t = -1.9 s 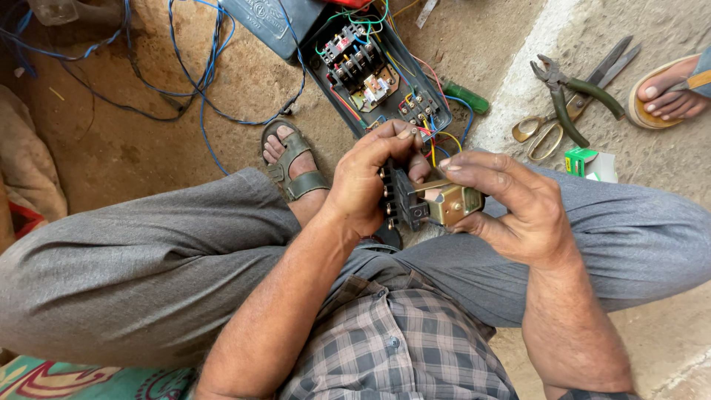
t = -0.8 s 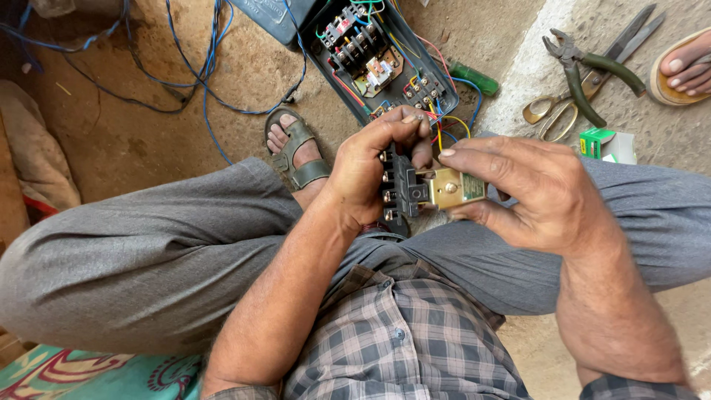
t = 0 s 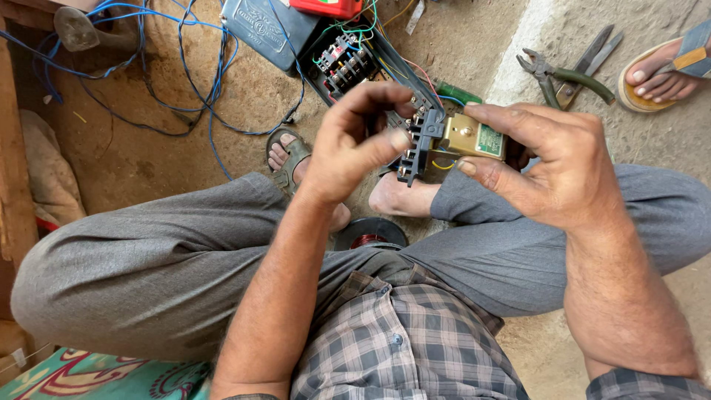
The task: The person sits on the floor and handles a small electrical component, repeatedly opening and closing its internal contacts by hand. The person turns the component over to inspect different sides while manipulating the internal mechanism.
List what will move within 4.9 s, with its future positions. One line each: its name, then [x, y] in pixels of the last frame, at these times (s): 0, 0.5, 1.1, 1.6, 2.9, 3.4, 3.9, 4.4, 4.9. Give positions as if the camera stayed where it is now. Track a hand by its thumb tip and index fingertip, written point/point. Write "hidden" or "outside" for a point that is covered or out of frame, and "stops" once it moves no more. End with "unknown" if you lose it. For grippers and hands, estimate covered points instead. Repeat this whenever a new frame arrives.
brass and black electrical contactor: [453, 139] [434, 142] [430, 141] [429, 143] [431, 154] [432, 155] [439, 156] [428, 162] [426, 162]
left hand: [402, 141]/[399, 104] [410, 127]/[427, 116] [407, 126]/[422, 118] [408, 124]/[426, 120] [398, 129]/[419, 120] [402, 131]/[420, 121] [421, 148]/[426, 130] [415, 139]/[429, 135] [405, 128]/[429, 132]
right hand: [461, 166]/[473, 104] [447, 143]/[439, 112] [445, 149]/[431, 110] [444, 145]/[436, 115] [452, 220]/[442, 119] [471, 179]/[444, 123] [447, 172]/[443, 131] [445, 154]/[441, 129] [426, 134]/[433, 122]

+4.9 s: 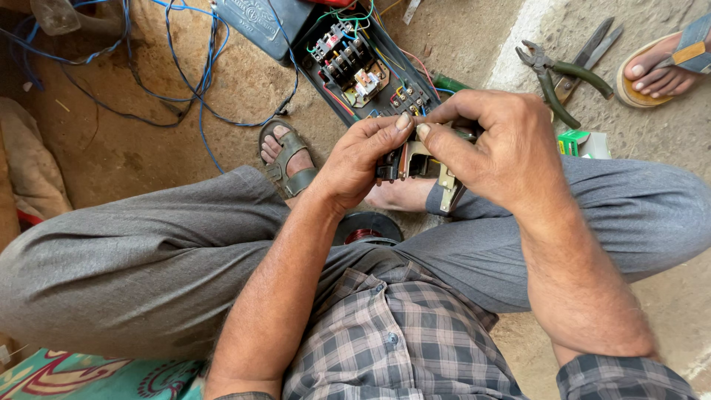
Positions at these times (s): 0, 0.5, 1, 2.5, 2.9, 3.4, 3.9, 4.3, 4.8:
right hand: [427, 129]/[434, 117] [441, 110]/[441, 102] [442, 128]/[440, 115] [425, 126]/[453, 139] [426, 134]/[455, 140] [421, 136]/[451, 139] [471, 160]/[455, 107] [467, 160]/[472, 147] [461, 158]/[468, 143]

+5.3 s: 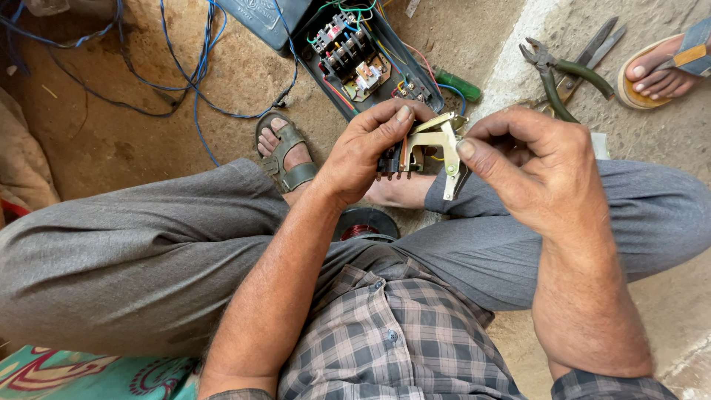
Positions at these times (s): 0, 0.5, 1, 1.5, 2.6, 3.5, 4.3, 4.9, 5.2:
brass and black electrical contactor: [431, 140] [429, 133] [427, 128] [427, 129] [447, 166] [458, 169] [462, 182] [458, 176] [457, 173]
left hand: [408, 113]/[431, 119] [408, 110]/[429, 115] [399, 103]/[423, 106] [400, 106]/[422, 106] [443, 198]/[432, 147] [438, 193]/[447, 139] [436, 198]/[458, 163] [437, 179]/[461, 166] [436, 176]/[463, 154]
right hand: [467, 147]/[475, 139] [464, 145]/[477, 129] [472, 134]/[475, 136] [471, 139]/[476, 128] [479, 198]/[505, 151] [463, 195]/[494, 155] [460, 198]/[500, 167] [468, 173]/[486, 151] [468, 178]/[487, 152]

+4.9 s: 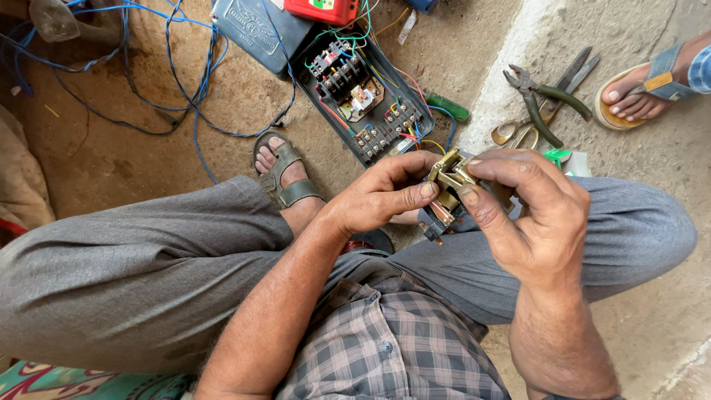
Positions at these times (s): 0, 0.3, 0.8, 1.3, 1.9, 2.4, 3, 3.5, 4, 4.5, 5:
left hand: [433, 192]/[455, 179] [432, 189]/[457, 168] [435, 184]/[453, 160] [436, 184]/[453, 165] [437, 185]/[455, 165] [439, 184]/[456, 175] [434, 189]/[452, 182] [438, 191]/[455, 181] [446, 199]/[457, 152] [445, 197]/[461, 159] [447, 211]/[456, 156]
right hand: [463, 186]/[479, 165] [463, 191]/[480, 166] [475, 206]/[503, 162] [461, 192]/[479, 162] [464, 184]/[483, 163] [470, 173]/[490, 162] [453, 187]/[473, 172] [470, 179]/[489, 169] [476, 175]/[495, 165] [460, 186]/[476, 168] [459, 209]/[496, 165]

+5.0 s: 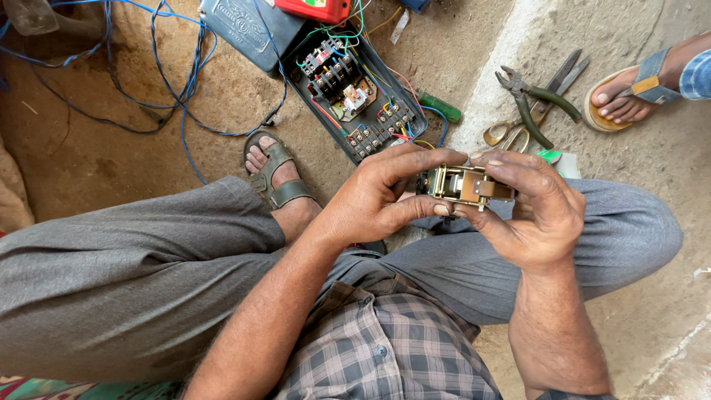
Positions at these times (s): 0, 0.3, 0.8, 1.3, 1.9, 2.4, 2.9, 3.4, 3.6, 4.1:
brass and black electrical contactor: [460, 186] [460, 182] [469, 193] [462, 192] [459, 192] [451, 189] [451, 184] [451, 181] [450, 183] [442, 180]
left hand: [446, 213]/[456, 157] [437, 206]/[456, 156] [430, 207]/[465, 175] [432, 212]/[454, 159] [427, 208]/[450, 165] [419, 195]/[441, 162] [419, 195]/[438, 157] [426, 199]/[436, 151] [426, 198]/[438, 152] [419, 190]/[430, 152]
right hand: [457, 210]/[496, 167] [468, 214]/[519, 169] [470, 222]/[535, 193] [468, 214]/[501, 186] [468, 221]/[497, 193] [455, 214]/[475, 198] [458, 208]/[480, 182] [462, 205]/[484, 161] [462, 210]/[483, 168] [448, 208]/[465, 178]

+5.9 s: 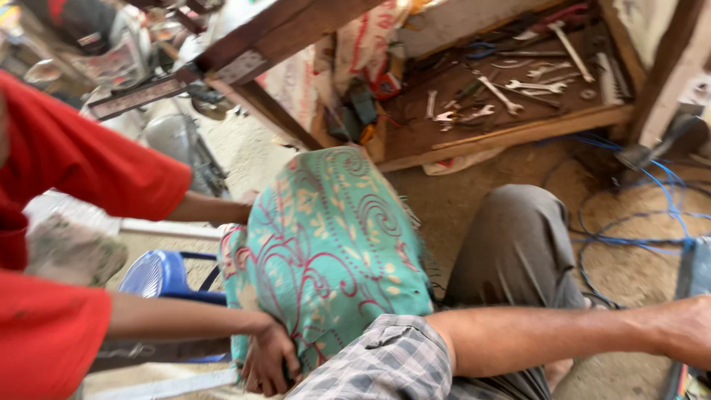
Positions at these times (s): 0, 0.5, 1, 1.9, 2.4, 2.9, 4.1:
right hand: [668, 272]/[692, 250] [650, 232]/[672, 212] outside outside outside outside outside

